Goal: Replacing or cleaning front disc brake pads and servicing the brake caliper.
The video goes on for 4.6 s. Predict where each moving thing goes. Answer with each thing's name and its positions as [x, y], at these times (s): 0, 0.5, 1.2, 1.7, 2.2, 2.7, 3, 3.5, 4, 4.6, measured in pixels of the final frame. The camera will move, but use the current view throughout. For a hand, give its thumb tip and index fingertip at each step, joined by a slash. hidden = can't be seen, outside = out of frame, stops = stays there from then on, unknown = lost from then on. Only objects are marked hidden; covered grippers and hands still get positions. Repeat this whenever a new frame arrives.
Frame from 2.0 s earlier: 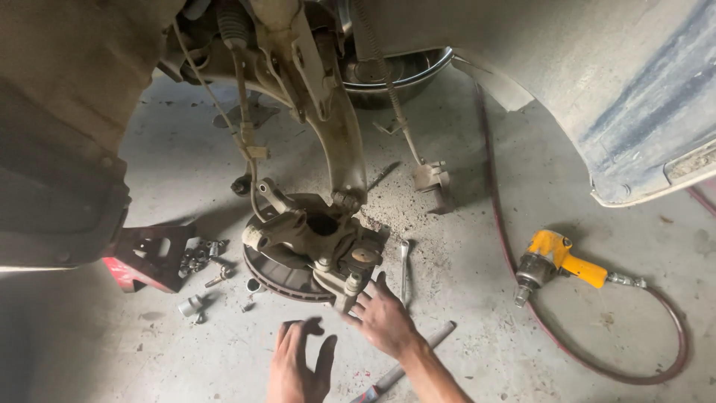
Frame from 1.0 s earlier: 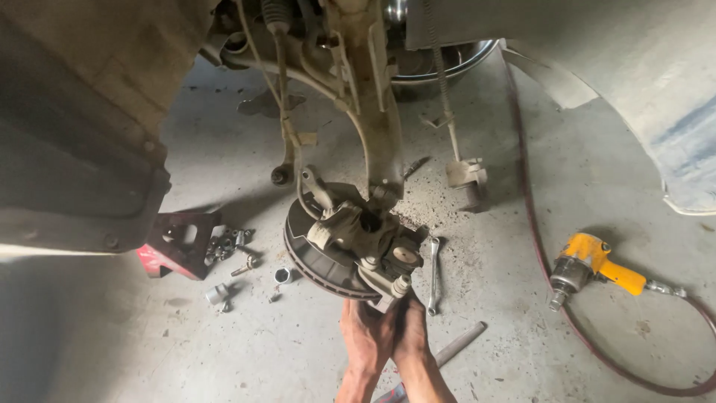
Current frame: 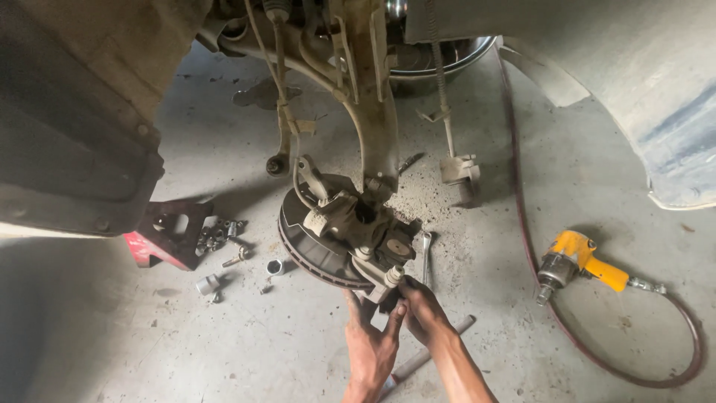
dark brake pad: [386, 300] [395, 331] [342, 366] [322, 388] stops
brake pad with metal clip: [398, 245] [398, 245] [398, 245] [395, 248] [393, 250] [401, 244] [400, 240] [401, 234] [443, 227] [463, 299]
brake rotor and steering knuckle assembly: [345, 233] [344, 235] [345, 235] [343, 227] [343, 231] [348, 223] [346, 222] [338, 223] [346, 217] [347, 231]
left hand: [400, 307]/[351, 276] [388, 338]/[392, 321] [337, 370]/[334, 353] [396, 302]/[366, 260] [393, 284]/[368, 255] [395, 271]/[376, 251] [396, 264]/[378, 243] [383, 248]/[374, 243] [401, 281]/[380, 256] [442, 310]/[445, 301]
right hand: [400, 285]/[393, 287] [414, 322]/[405, 320] [398, 285]/[401, 244] [401, 268]/[390, 246] [394, 265]/[395, 236] [390, 265]/[432, 213] [390, 264]/[418, 207] [389, 243]/[417, 202] [445, 232]/[446, 226] [490, 291]/[473, 300]

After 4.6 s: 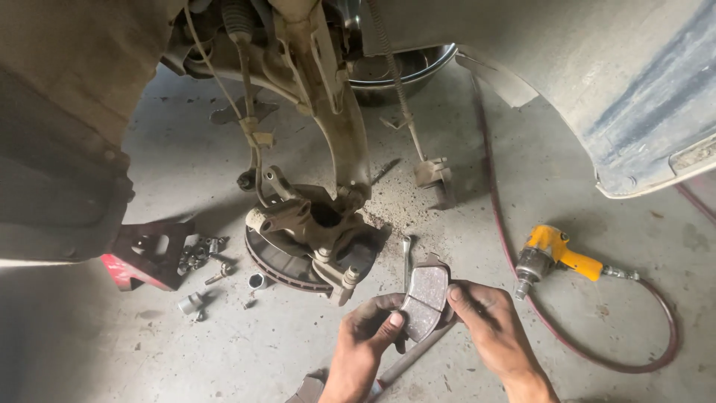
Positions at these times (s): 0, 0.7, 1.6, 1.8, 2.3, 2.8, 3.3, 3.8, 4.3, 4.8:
brake pad with metal clip: [425, 302] outside outside outside [342, 320] [355, 319] [354, 311] [354, 314] [353, 309] [355, 301]
flat metal file with red and grey handle: [407, 357] [415, 354] [432, 327] [420, 315] [448, 280] [400, 273] [410, 291] [393, 268] [399, 273] [388, 262]
silver wrench: [407, 264] [407, 264] [407, 264] [404, 275] [398, 313] stops
left hand: [403, 316]/[408, 306] outside outside outside [314, 334]/[344, 344] [330, 336]/[362, 323] [331, 331]/[366, 333] [330, 333]/[366, 327] [335, 331]/[368, 322] [336, 323]/[369, 318]
right hand: [451, 292]/[437, 303] outside/[361, 400] [425, 383]/[436, 363] [406, 360]/[408, 344] [496, 363]/[478, 325] [434, 367]/[395, 328] [445, 388]/[408, 351] [420, 367]/[382, 337] [432, 371]/[399, 338] [413, 359]/[378, 324]

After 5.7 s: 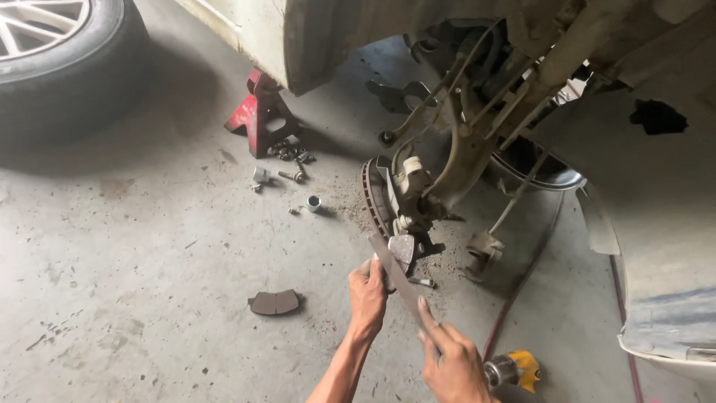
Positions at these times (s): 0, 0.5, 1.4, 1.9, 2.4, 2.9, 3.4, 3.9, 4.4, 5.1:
brake pad with metal clip: [399, 256] [396, 262] [398, 257] [398, 263] [396, 258] [390, 266] stops
flat metal file with red and grey handle: [407, 294] [407, 262] [401, 287] [405, 253] [402, 285] [406, 250] [411, 271] [412, 250] [407, 253] [404, 257]
right hand: [424, 327]/[425, 285] [419, 295]/[416, 257] [419, 320]/[416, 282] [417, 295]/[417, 258] [416, 319]/[415, 281] [420, 284]/[415, 247] [424, 301]/[419, 265] [424, 282]/[419, 246] [420, 292]/[416, 255] [420, 295]/[417, 260]

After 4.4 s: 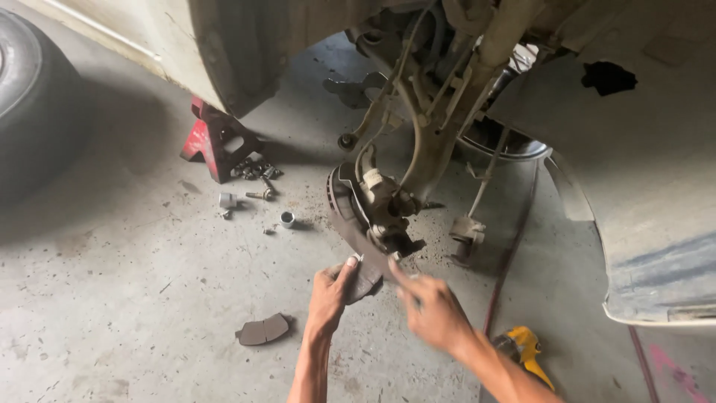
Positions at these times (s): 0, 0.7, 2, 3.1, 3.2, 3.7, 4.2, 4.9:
brake pad with metal clip: [364, 279] [364, 282] [376, 271] [366, 263] [371, 261] [373, 255] [370, 261] [367, 268]
flat metal file with red and grey handle: [379, 262] [378, 267] [384, 285] [399, 293] [395, 302] [370, 272] [368, 273] [371, 278]
left hand: [353, 260]/[365, 273] [352, 262]/[365, 278] [354, 265]/[372, 283] [368, 280]/[356, 268] [368, 279]/[359, 258] [366, 276]/[361, 262] [365, 278]/[360, 262] [370, 281]/[360, 271]
right hand: [400, 299]/[388, 264] [400, 303]/[390, 268] [402, 322]/[394, 282] [420, 331]/[411, 292] [417, 342]/[405, 298] [392, 314]/[375, 279] [389, 299]/[375, 262] [392, 298]/[375, 265]

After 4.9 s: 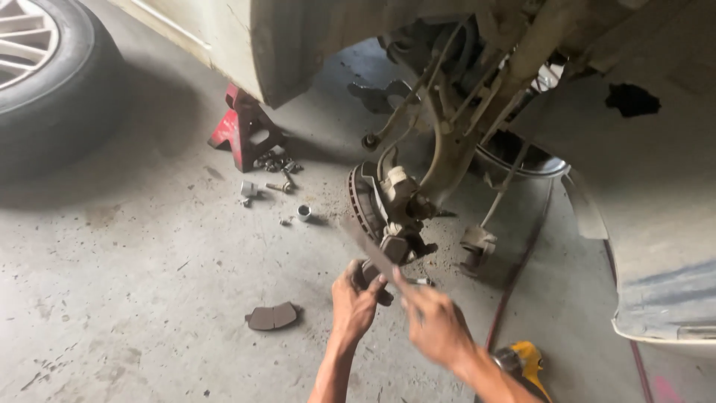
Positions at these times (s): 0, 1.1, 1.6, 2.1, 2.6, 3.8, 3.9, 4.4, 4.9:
brake pad with metal clip: [384, 261] [381, 266] [384, 271] [385, 274] [385, 270] [366, 241] [367, 241] [356, 244] [366, 240]
flat metal file with red and grey handle: [387, 270] [399, 255] [393, 247] [396, 252] [404, 253] [381, 272] [374, 249] [372, 238] [364, 246]
left hand: [386, 273]/[376, 263] [384, 276]/[377, 268] [391, 282]/[382, 269] [393, 284]/[381, 274] [391, 282]/[383, 275] [364, 248]/[354, 233] [364, 248]/[344, 232] [363, 246]/[351, 236] [363, 245]/[350, 234]
right hand: [406, 291]/[392, 258] [416, 287]/[404, 253] [404, 273]/[392, 240] [412, 279]/[401, 242] [420, 288]/[412, 251] [406, 306]/[388, 269] [397, 278]/[379, 245] [388, 265]/[374, 231] [385, 274]/[369, 241]

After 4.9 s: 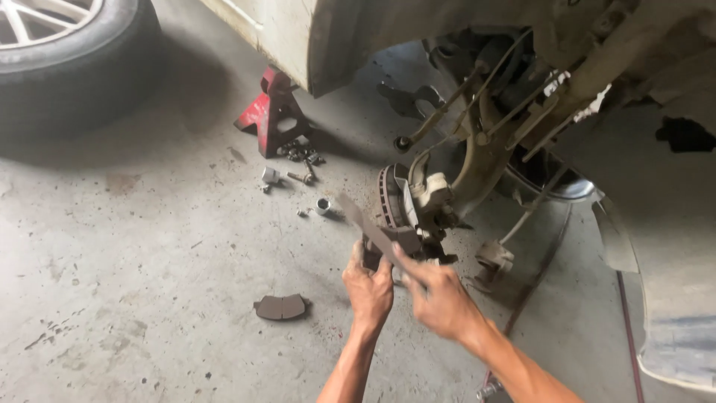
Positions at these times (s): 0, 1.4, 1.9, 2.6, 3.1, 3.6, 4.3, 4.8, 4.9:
dark brake pad: [281, 307] [281, 307] [281, 307] [281, 307] [281, 307] [292, 304] [427, 278] [430, 272] [430, 268]
brake pad with metal clip: [390, 245] [381, 237] [377, 232] [379, 236] [345, 321] [336, 342] stops
flat metal file with red and grey handle: [390, 251] [389, 223] [389, 231] [388, 222] [403, 291] [437, 329] [460, 339] [444, 332] [437, 301]
left hand: [389, 249]/[376, 237] [394, 240]/[383, 226] [389, 235]/[387, 227] [392, 243]/[381, 233] [346, 322]/[335, 304] [279, 308]/[280, 297] [404, 263]/[413, 252] [400, 268]/[409, 259] [402, 266]/[410, 259]
right hand: [409, 283]/[396, 246] [410, 255]/[396, 219] [411, 260]/[394, 223] [402, 249]/[393, 214] [422, 327]/[415, 291] [445, 365]/[445, 333] [476, 381]/[469, 334] [459, 373]/[452, 332] [451, 348]/[448, 309]

